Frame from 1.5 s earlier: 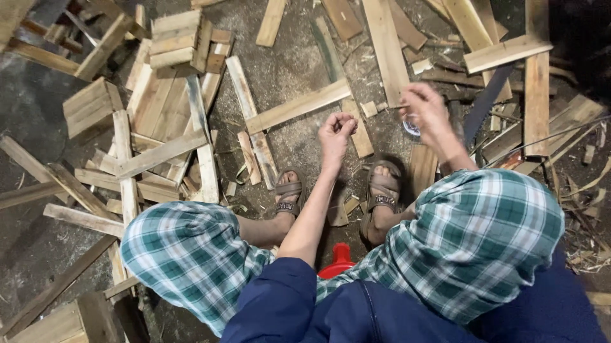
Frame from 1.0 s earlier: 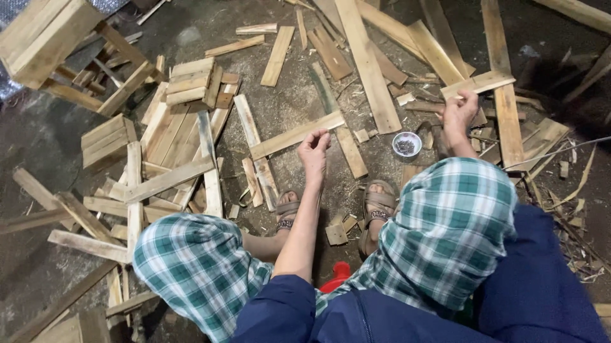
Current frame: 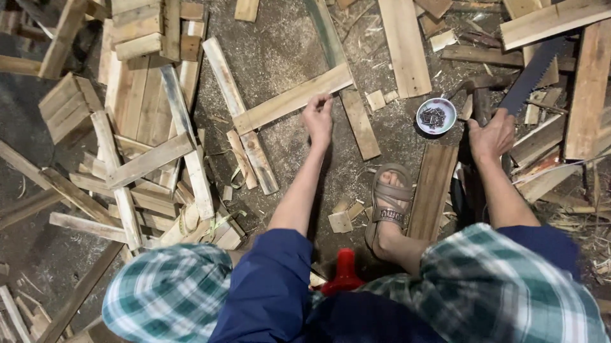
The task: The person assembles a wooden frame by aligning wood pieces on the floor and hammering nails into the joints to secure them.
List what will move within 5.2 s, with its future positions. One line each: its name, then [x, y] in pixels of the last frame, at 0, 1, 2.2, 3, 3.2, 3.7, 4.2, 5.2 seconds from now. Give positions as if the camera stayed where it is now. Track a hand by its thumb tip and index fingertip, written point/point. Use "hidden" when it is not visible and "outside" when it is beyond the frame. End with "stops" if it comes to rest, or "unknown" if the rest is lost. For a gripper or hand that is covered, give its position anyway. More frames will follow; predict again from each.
claw hammer with wooden handle: [482, 112] [399, 81] [349, 70] [359, 73] [349, 77] [351, 70] [348, 71] [345, 72]
small metal nail: [327, 96] [330, 79] [333, 81] [330, 80] [330, 81] [331, 82] [330, 82] hidden
left hand: [331, 99]/[331, 96] [339, 77]/[338, 76] [338, 79]/[338, 77] [337, 75]/[336, 75] [336, 77]/[336, 76] [337, 78]/[337, 78] [336, 77]/[336, 82] [334, 82]/[322, 66]
right hand: [472, 120]/[497, 117] [391, 106]/[397, 104] [351, 84]/[353, 81] [361, 89]/[363, 82] [351, 92]/[352, 84] [354, 87]/[355, 81] [351, 87]/[351, 79] [353, 85]/[353, 86]

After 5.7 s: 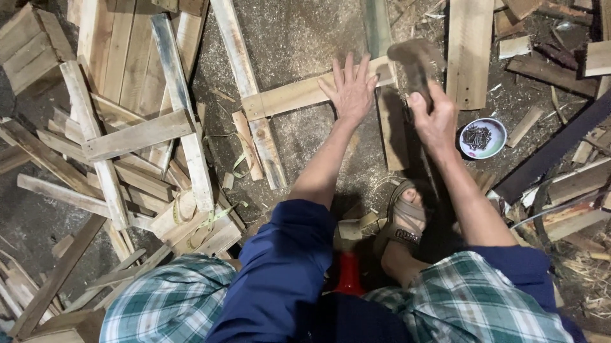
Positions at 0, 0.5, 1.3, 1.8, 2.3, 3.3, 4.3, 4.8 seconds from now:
claw hammer with wooden handle: [420, 81] [437, 102] [414, 84] [420, 82] [398, 87] [532, 107] [553, 169] [553, 169]
left hand: [376, 74]/[367, 52] [389, 65]/[370, 65] [371, 77]/[367, 52] [365, 82]/[368, 55] [361, 88]/[367, 56] [374, 90]/[364, 61] [368, 157]/[371, 138] [367, 169]/[370, 152]
right hand: [417, 93]/[414, 85] [435, 112]/[430, 115] [417, 93]/[415, 76] [416, 99]/[414, 86] [405, 99]/[405, 78] [524, 103]/[535, 92] [489, 133]/[490, 130] [487, 142]/[489, 134]

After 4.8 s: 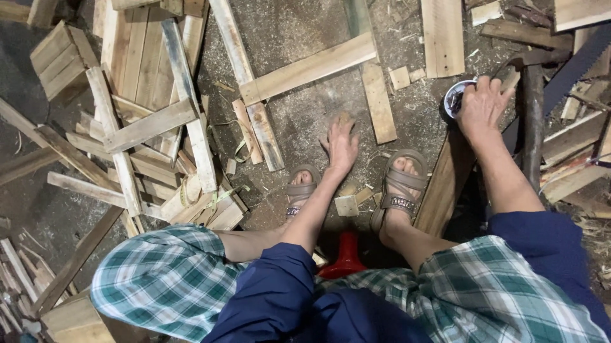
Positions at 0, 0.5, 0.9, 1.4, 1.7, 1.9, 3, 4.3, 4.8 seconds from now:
claw hammer with wooden handle: [533, 112] [533, 112] [533, 112] [533, 112] [533, 112] [533, 112] [525, 90] [381, 53] [383, 52]
small metal nail: hidden hidden hidden [471, 96] [443, 114] [413, 117] [352, 50] [353, 59] [352, 57]
left hand: [355, 136]/[356, 120] [352, 137]/[351, 120] [353, 139]/[353, 123] [349, 137]/[351, 120] [390, 130]/[386, 114] [416, 125]/[414, 111] [358, 49]/[358, 46] [362, 52]/[362, 53] [360, 52]/[362, 53]
right hand: [471, 103]/[471, 95] [472, 103]/[472, 100] [472, 102]/[465, 96] [477, 92]/[473, 90] [446, 99]/[454, 101] [417, 110]/[421, 120] [511, 101]/[540, 92] [378, 67]/[383, 60] [380, 69]/[386, 65]

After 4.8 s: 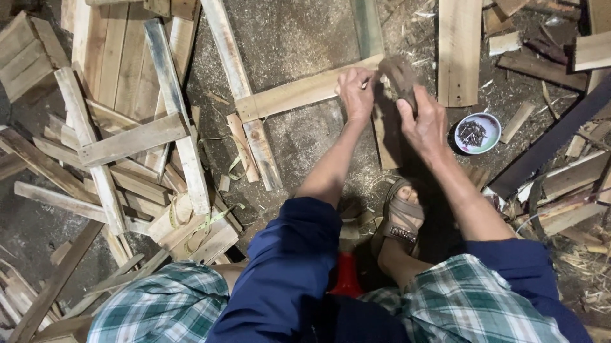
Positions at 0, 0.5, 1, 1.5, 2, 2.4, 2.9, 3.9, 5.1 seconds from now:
claw hammer with wooden handle: [404, 88] [405, 94] [398, 92] [404, 88] [440, 107] [418, 117] [397, 87] [429, 119] [396, 95]
left hand: [374, 79]/[376, 80] [368, 90]/[366, 66] [349, 105]/[362, 67] [346, 106]/[362, 68] [370, 95]/[378, 75] [375, 83]/[378, 77] [357, 92]/[362, 64] [378, 83]/[360, 67] [350, 89]/[349, 66]
right hand: [398, 104]/[404, 100] [406, 105]/[407, 95] [402, 103]/[401, 88] [405, 102]/[407, 84] [434, 110]/[432, 114] [414, 120]/[414, 112] [403, 97]/[402, 79] [425, 125]/[425, 120] [401, 107]/[405, 84]

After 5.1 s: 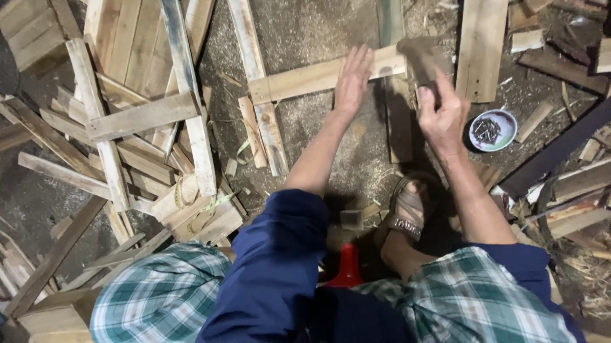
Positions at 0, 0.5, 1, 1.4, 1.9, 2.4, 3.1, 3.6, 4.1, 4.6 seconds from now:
claw hammer with wooden handle: [424, 74] [415, 75] [432, 79] [447, 110] [438, 105] [428, 92] [450, 125] [468, 154] [450, 182] [429, 202]
H-shaped wooden frame with one greenish leg: [326, 75] [326, 75] [326, 75] [326, 75] [326, 75] [326, 75] [327, 74] [311, 86] [283, 120] [289, 132]
left hand: [369, 72]/[371, 47] [368, 72]/[372, 47] [377, 75]/[373, 48] [398, 66]/[374, 57] [391, 65]/[376, 54] [376, 77]/[369, 52] [418, 127]/[388, 117] [389, 122]/[378, 110] [345, 165]/[349, 147] [349, 155]/[358, 162]
right hand: [425, 89]/[430, 66] [424, 87]/[420, 82] [428, 99]/[428, 84] [444, 117]/[447, 105] [435, 112]/[432, 103] [428, 100]/[428, 84] [435, 117]/[442, 118] [457, 146]/[462, 143] [433, 182]/[439, 173] [417, 206]/[429, 200]

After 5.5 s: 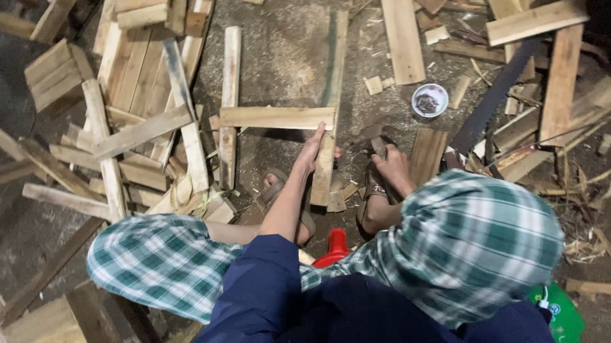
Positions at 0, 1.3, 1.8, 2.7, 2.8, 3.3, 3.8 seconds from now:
claw hammer with wooden handle: [380, 152] [383, 155] [356, 137] [347, 138] [354, 126] [323, 125] [338, 131]
left hand: [324, 123]/[334, 137] [337, 144]/[330, 137] [294, 127]/[275, 132] [298, 123]/[297, 125] [298, 122]/[298, 126] stops
right hand: [371, 159]/[380, 152] [367, 163]/[377, 153] [347, 134]/[348, 138] [341, 145]/[354, 147] [345, 134]/[357, 141] [321, 123]/[332, 134] [331, 135]/[343, 139]

